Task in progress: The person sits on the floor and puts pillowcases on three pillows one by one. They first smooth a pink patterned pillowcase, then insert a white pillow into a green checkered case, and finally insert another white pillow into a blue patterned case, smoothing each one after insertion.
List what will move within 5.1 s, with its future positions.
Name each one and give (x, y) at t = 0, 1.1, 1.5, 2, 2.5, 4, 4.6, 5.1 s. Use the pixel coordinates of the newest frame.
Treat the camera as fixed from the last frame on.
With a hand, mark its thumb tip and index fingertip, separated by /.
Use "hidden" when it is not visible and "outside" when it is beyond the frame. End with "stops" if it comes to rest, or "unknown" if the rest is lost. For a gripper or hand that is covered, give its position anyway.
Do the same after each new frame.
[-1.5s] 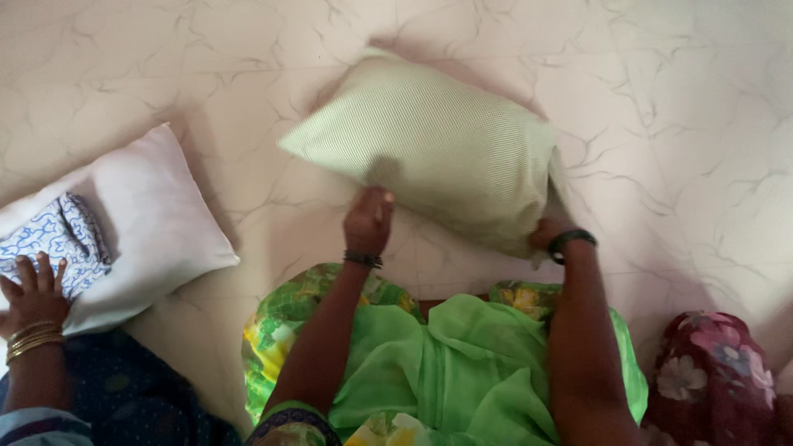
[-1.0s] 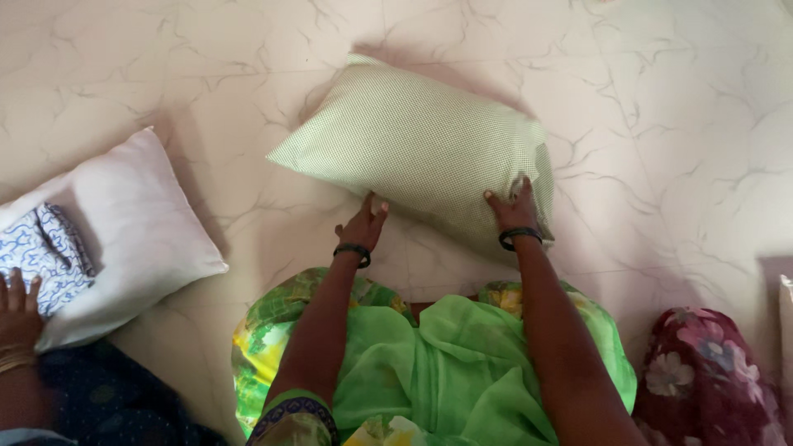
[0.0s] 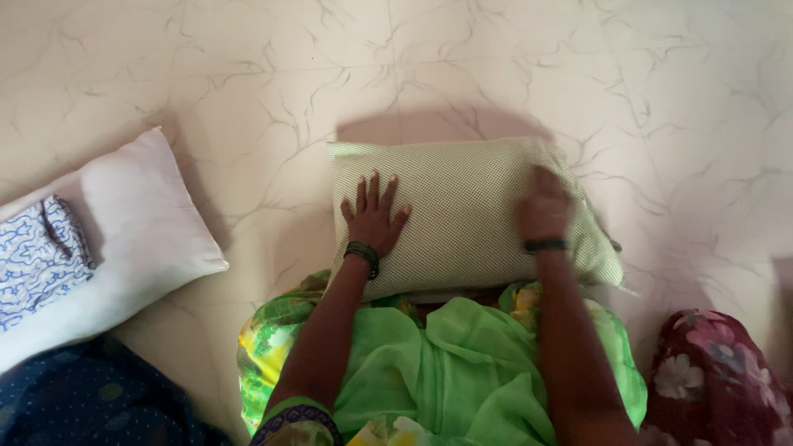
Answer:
green checkered pillow: (461, 216) (455, 215) (462, 176) (438, 216) (448, 219) (591, 195) (614, 209) (662, 205)
plain white pillow: (105, 242) (105, 242) (105, 242) (105, 242) (105, 242) (105, 242) (82, 245) (368, 193)
left hand: (408, 211)/(393, 180) (362, 194)/(334, 206) (251, 168)/(291, 166) (374, 195)/(356, 166) (400, 210)/(376, 177) (207, 223)/(175, 272) (237, 223)/(236, 232) (454, 283)/(455, 279)
right hand: (522, 199)/(535, 170) (571, 171)/(571, 196) (665, 162)/(636, 163) (446, 194)/(459, 161) (445, 192)/(471, 164) (514, 200)/(534, 161) (501, 193)/(511, 154) (545, 206)/(544, 177)

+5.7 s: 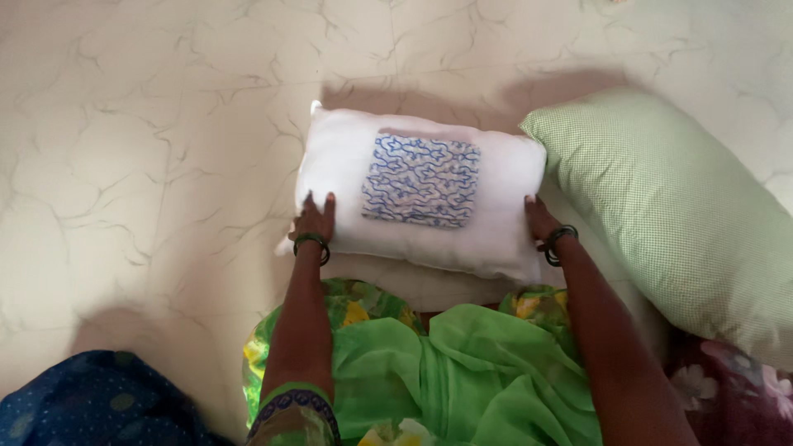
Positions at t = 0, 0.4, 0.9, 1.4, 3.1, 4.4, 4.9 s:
plain white pillow: (419, 192) (447, 211) (455, 210) stops
blue patterned pillowcase: (421, 181) (421, 181) (465, 209) (450, 210) (444, 209) (386, 267) (495, 198)
left hand: (335, 196)/(308, 191) (387, 225)/(361, 235) (438, 235)/(435, 218) (449, 236)/(439, 210) (152, 204)/(148, 181) (434, 257)/(430, 240) (341, 218)/(341, 194)
right hand: (530, 200)/(536, 199) (567, 197)/(576, 204) (505, 217)/(519, 221) (466, 233)/(469, 224) unknown

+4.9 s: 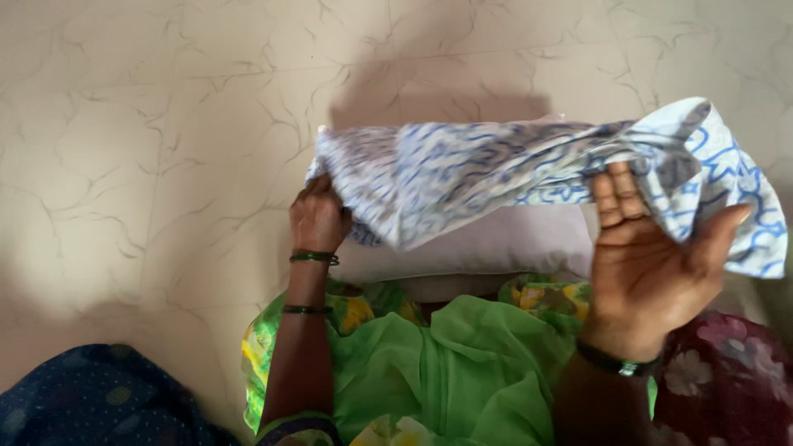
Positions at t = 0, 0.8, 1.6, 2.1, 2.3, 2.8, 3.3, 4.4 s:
plain white pillow: (465, 229) (465, 229) (465, 229) (465, 229) (464, 192) (591, 173) (602, 186) (562, 168)
blue patterned pillowcase: (520, 173) (424, 227) (318, 185) (316, 182) (324, 178) (310, 182) (304, 189) (273, 190)
left hand: (341, 207)/(341, 182) (251, 177)/(259, 168) (329, 200)/(305, 185) (353, 197)/(336, 179) (336, 193)/(330, 190) (318, 222)/(300, 206) (431, 279)/(422, 259) (359, 213)/(352, 215)
right hand: (727, 217)/(668, 180) (583, 182)/(574, 189) (424, 222)/(429, 201) (418, 271)/(401, 213) (426, 236)/(430, 185) (544, 220)/(578, 162) (507, 210)/(504, 160) (542, 198)/(519, 179)

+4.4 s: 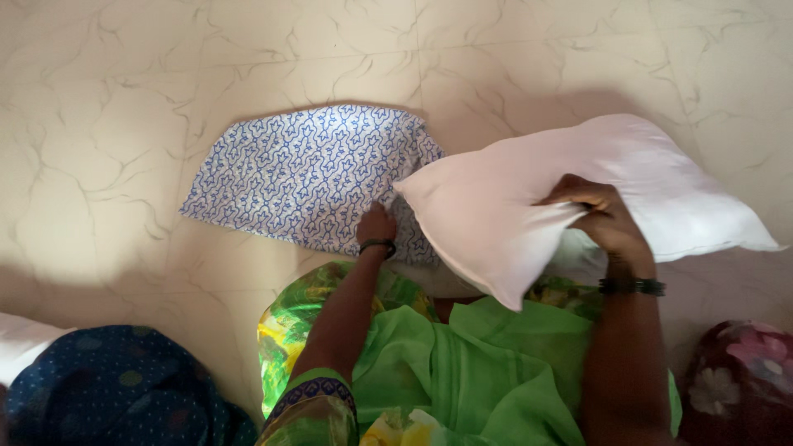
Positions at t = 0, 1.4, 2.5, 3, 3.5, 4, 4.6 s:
plain white pillow: (582, 198) (568, 213) (573, 216) (561, 224) (574, 221) (567, 225) (573, 252)
blue patterned pillowcase: (312, 176) (344, 183) (349, 187) (351, 198) (369, 204) stops
left hand: (388, 213)/(381, 213) (419, 229)/(412, 223) (436, 220)/(426, 221) (435, 223)/(427, 219) (458, 238)/(456, 225) (453, 266)/(448, 249) (456, 228)/(442, 210)
right hand: (569, 230)/(548, 206) (502, 225)/(494, 197) (486, 213)/(482, 180) (442, 253)/(440, 225) (456, 236)/(456, 218) (490, 170)/(540, 123) (496, 215)/(525, 200)

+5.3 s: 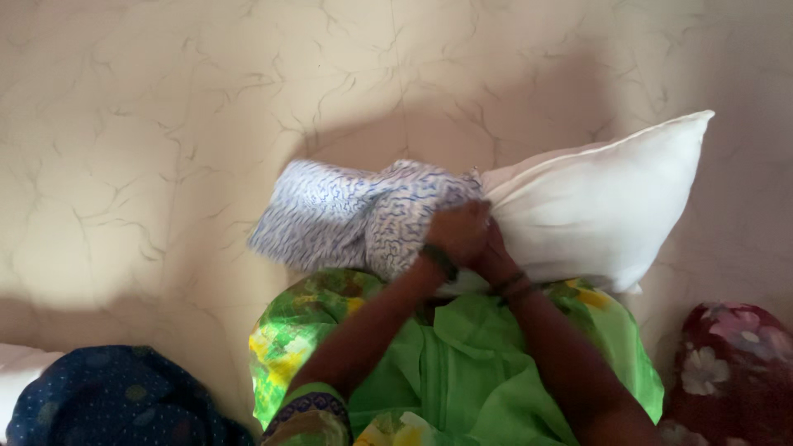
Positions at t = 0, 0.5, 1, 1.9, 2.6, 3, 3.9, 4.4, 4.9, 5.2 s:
plain white pillow: (564, 217) (531, 208) (526, 204) (485, 222) (495, 240) (483, 244) (506, 258) (498, 257) (465, 202) (468, 208)
blue patterned pillowcase: (365, 217) (363, 201) (360, 184) (315, 146) (314, 226) (317, 228) (348, 214) (366, 199) (371, 142) (375, 147)
left hand: (470, 212)/(473, 197) (436, 271)/(424, 262) (409, 250)/(382, 247) (362, 184)/(352, 181) (418, 222)/(411, 221) (414, 233)/(398, 204) (458, 228)/(455, 212) (404, 248)/(401, 217) (375, 227)/(366, 224) (375, 229)/(367, 227)
right hand: (450, 239)/(451, 210) (476, 226)/(497, 180) (480, 249)/(478, 195) (457, 158)/(439, 123) (412, 252)/(414, 232) (441, 190)/(474, 142) (420, 237)/(425, 233) (450, 205)/(459, 204) (427, 243)/(443, 187) (431, 242)/(419, 206)

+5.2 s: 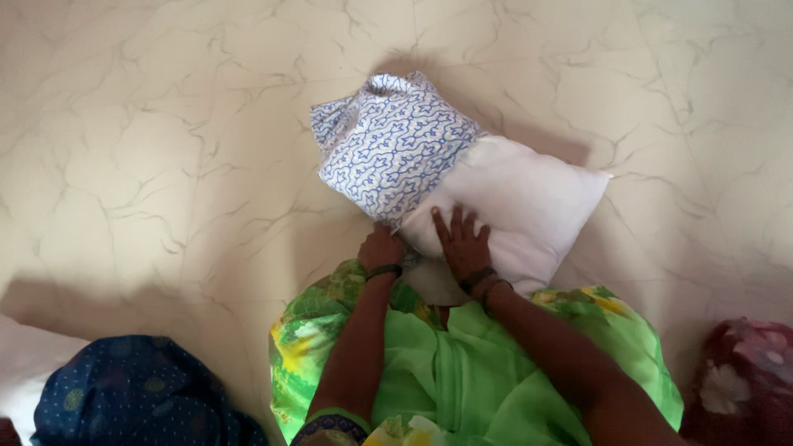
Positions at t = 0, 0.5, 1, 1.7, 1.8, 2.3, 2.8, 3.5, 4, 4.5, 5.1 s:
plain white pillow: (489, 211) (502, 217) (502, 202) (490, 210) (481, 219) (431, 245) (449, 251) (475, 228) (479, 216) (490, 228) (479, 221)
blue patterned pillowcase: (396, 146) (387, 158) (375, 173) (358, 168) (354, 169) (339, 166) (388, 153) (404, 142) (421, 125) (419, 143) (387, 153)
left hand: (394, 229)/(386, 227) (425, 229)/(422, 222) (444, 251)/(443, 238) (432, 211)/(416, 203) (421, 193)/(403, 179) (414, 156)/(413, 149) (423, 212)/(424, 200) (388, 216)/(373, 192) (417, 219)/(404, 225) (445, 269)/(436, 264) (418, 283)/(414, 282)
right hand: (450, 243)/(440, 207) (444, 242)/(433, 223) (455, 233)/(445, 223) (575, 162)/(562, 154) (549, 165)/(540, 154) (449, 237)/(445, 214) (549, 185)/(561, 169) (417, 277)/(425, 221) (485, 199)/(499, 170) (439, 230)/(437, 216) (484, 192)/(479, 184)

